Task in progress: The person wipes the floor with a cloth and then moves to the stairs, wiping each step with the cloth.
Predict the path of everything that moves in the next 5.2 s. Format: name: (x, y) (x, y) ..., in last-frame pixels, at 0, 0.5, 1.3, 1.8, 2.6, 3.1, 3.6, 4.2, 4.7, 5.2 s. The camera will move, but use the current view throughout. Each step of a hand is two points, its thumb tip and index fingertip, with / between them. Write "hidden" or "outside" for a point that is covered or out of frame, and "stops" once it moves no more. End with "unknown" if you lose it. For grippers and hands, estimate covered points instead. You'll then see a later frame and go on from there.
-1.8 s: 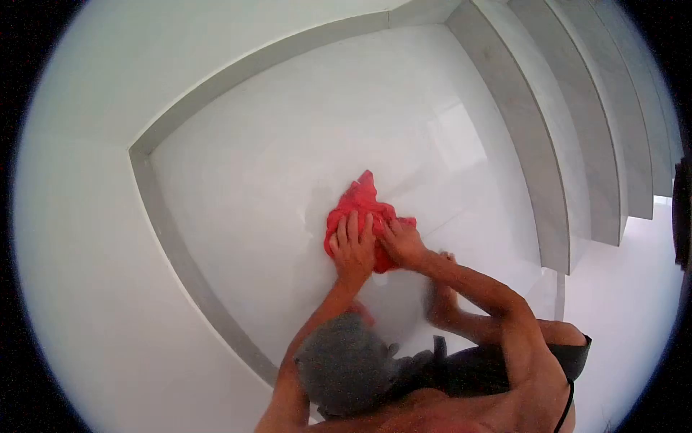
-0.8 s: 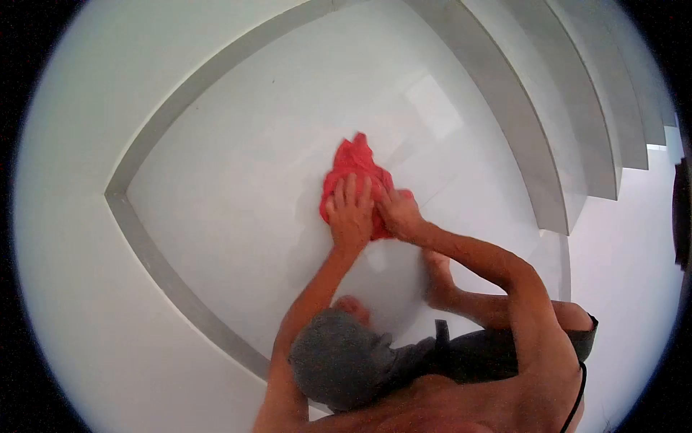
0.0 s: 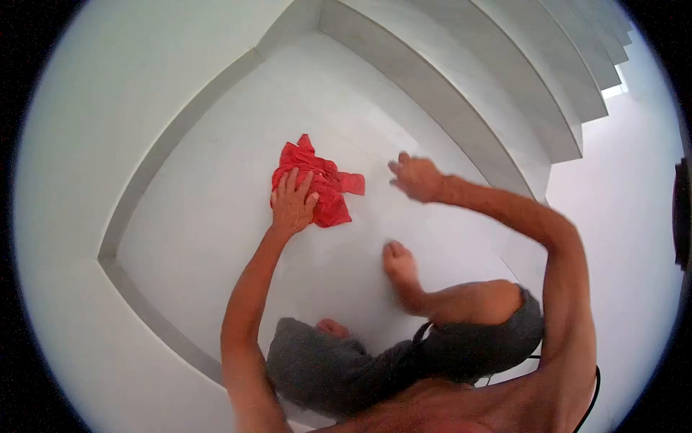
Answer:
red cloth: (314, 182) (312, 178) (429, 201) (367, 106) (436, 155) (407, 131) (471, 198) (399, 116) (424, 172) (388, 133)
left hand: (313, 194)/(309, 173) (305, 196)/(304, 176) (435, 212)/(439, 196) (362, 104)/(362, 95) (434, 155)/(436, 145) (405, 138)/(408, 123) (477, 204)/(481, 194) (391, 125)/(396, 108) (426, 187)/(430, 171) (379, 145)/(383, 128)
right hand: (394, 186)/(394, 169) (311, 196)/(311, 172) (432, 218)/(440, 198) (368, 113)/(371, 106) (436, 161)/(439, 150) (406, 142)/(409, 131) (469, 208)/(478, 199) (395, 122)/(401, 109) (425, 186)/(431, 170) (382, 142)/(387, 131)

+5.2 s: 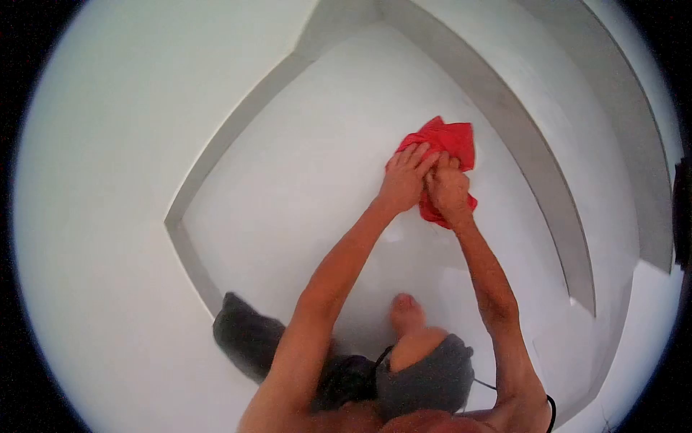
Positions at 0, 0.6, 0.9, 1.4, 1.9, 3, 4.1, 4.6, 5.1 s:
red cloth: (439, 162) (434, 147) (436, 148) (433, 138) (310, 99) (463, 165) (358, 86) (328, 118) (378, 118)
left hand: (422, 175)/(433, 154) (408, 128)/(414, 123) (399, 150)/(410, 131) (427, 161)/(439, 135) (304, 117)/(305, 97) (466, 173)/(483, 164) (346, 95)/(355, 79) (319, 128)/(319, 110) (376, 128)/(381, 110)
right hand: (429, 171)/(440, 159) (432, 155)/(444, 139) (438, 163)/(446, 142) (430, 160)/(445, 141) (307, 117)/(311, 107) (463, 177)/(491, 167) (352, 98)/(362, 78) (322, 129)/(326, 116) (377, 125)/(384, 118)

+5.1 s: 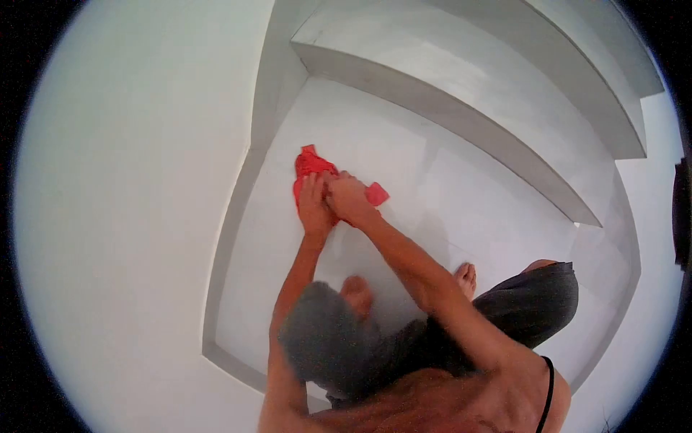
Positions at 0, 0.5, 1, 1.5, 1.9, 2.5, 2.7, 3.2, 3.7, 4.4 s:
red cloth: (327, 185) (365, 158) (401, 166) (415, 167) (389, 163) (382, 159) (381, 166) (394, 169) (376, 163) (389, 170)
left hand: (329, 194)/(325, 177) (367, 178)/(376, 145) (410, 164)/(421, 145) (434, 162)/(437, 145) (404, 161)/(403, 141) (404, 156)/(397, 130) (402, 164)/(389, 137) (416, 167)/(410, 139) (392, 163)/(387, 136) (405, 167)/(400, 141)
right hand: (329, 193)/(331, 183) (369, 165)/(379, 153) (415, 161)/(413, 156) (443, 147)/(446, 154) (412, 127)/(419, 133) (401, 124)/(410, 130) (391, 124)/(400, 123) (419, 136)/(425, 139) (397, 133)/(403, 139) (406, 134)/(415, 141)

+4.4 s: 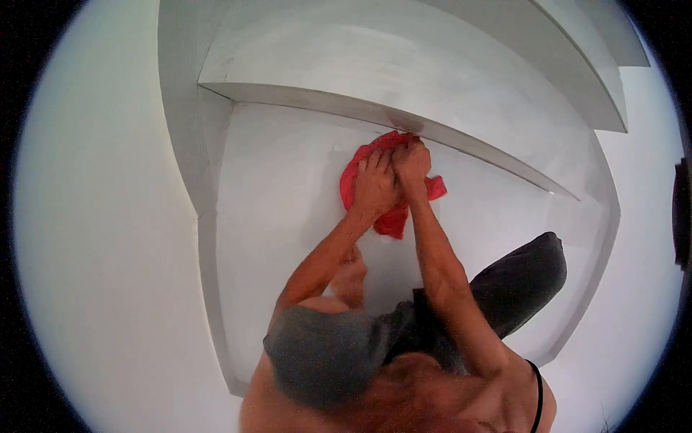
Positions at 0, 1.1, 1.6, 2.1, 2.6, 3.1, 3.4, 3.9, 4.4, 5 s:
red cloth: (386, 181) (349, 171) (348, 170) (341, 171) (339, 176) (312, 191) (336, 189) (334, 187) (339, 186) (345, 188)
left hand: (401, 179)/(394, 155) (376, 161)/(373, 144) (378, 142)/(368, 133) (360, 133)/(349, 132) (358, 136)/(350, 135) (302, 139)/(301, 137) (354, 143)/(350, 143) (328, 138)/(328, 137) (330, 134)/(327, 133) (344, 139)/(343, 138)
right hand: (397, 144)/(404, 149) (387, 147)/(394, 151) (391, 141)/(397, 146) (373, 138)/(379, 145) (363, 136)/(375, 142) (310, 132)/(322, 134) (363, 141)/(374, 148) (335, 134)/(345, 136) (335, 131)/(344, 134) (355, 135)/(363, 139)

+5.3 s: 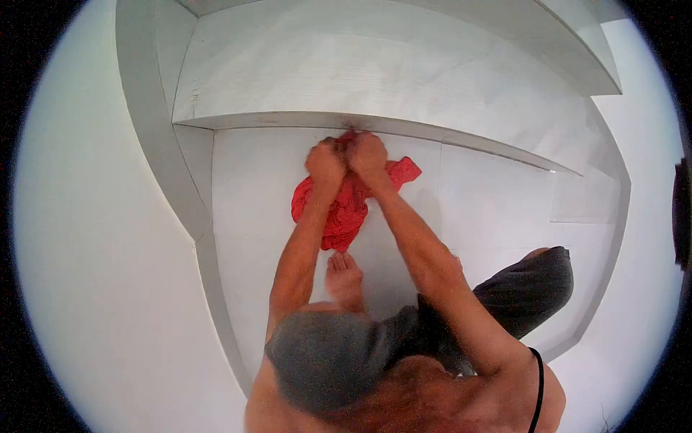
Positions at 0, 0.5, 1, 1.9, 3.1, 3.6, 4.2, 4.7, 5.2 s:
red cloth: (342, 195) (332, 190) (338, 196) (353, 203) (347, 200) (353, 197) (354, 201) stops
left hand: (339, 145)/(337, 147) (305, 143)/(303, 145) (319, 145)/(318, 149) (361, 154)/(356, 156) (330, 146)/(329, 150) (338, 148)/(336, 153) (351, 147)/(348, 151) (360, 156)/(358, 160) (336, 153)/(335, 158)
right hand: (354, 141)/(362, 144) (314, 139)/(322, 139) (330, 143)/(341, 144) (366, 152)/(377, 156) (339, 142)/(350, 145) (346, 141)/(355, 145) (356, 144)/(367, 143) (370, 151)/(379, 153) (347, 148)/(356, 151)

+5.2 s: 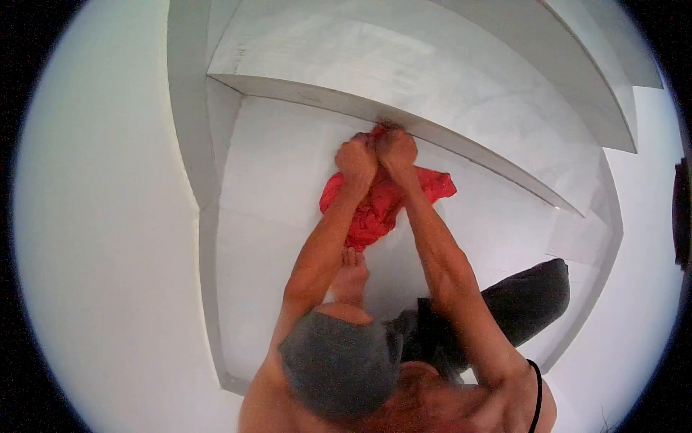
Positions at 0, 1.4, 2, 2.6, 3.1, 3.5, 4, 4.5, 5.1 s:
red cloth: (375, 194) (377, 187) (369, 152) (367, 58) (340, 62) (352, 66) (341, 83) (313, 73) (251, 31)
left hand: (368, 139)/(365, 144) (380, 185)/(366, 158) (365, 133)/(354, 109) (360, 54)/(354, 35) (337, 54)/(334, 35) (347, 54)/(351, 36) (338, 76)/(345, 59) (313, 51)/(328, 31) (272, 6)/outside
right hand: (380, 137)/(387, 142) (399, 179)/(405, 171) (394, 125)/(393, 115) (384, 64)/(401, 47) (351, 69)/(357, 47) (362, 80)/(369, 40) (354, 101)/(359, 65) (326, 82)/(346, 47) (275, 30)/(297, 6)

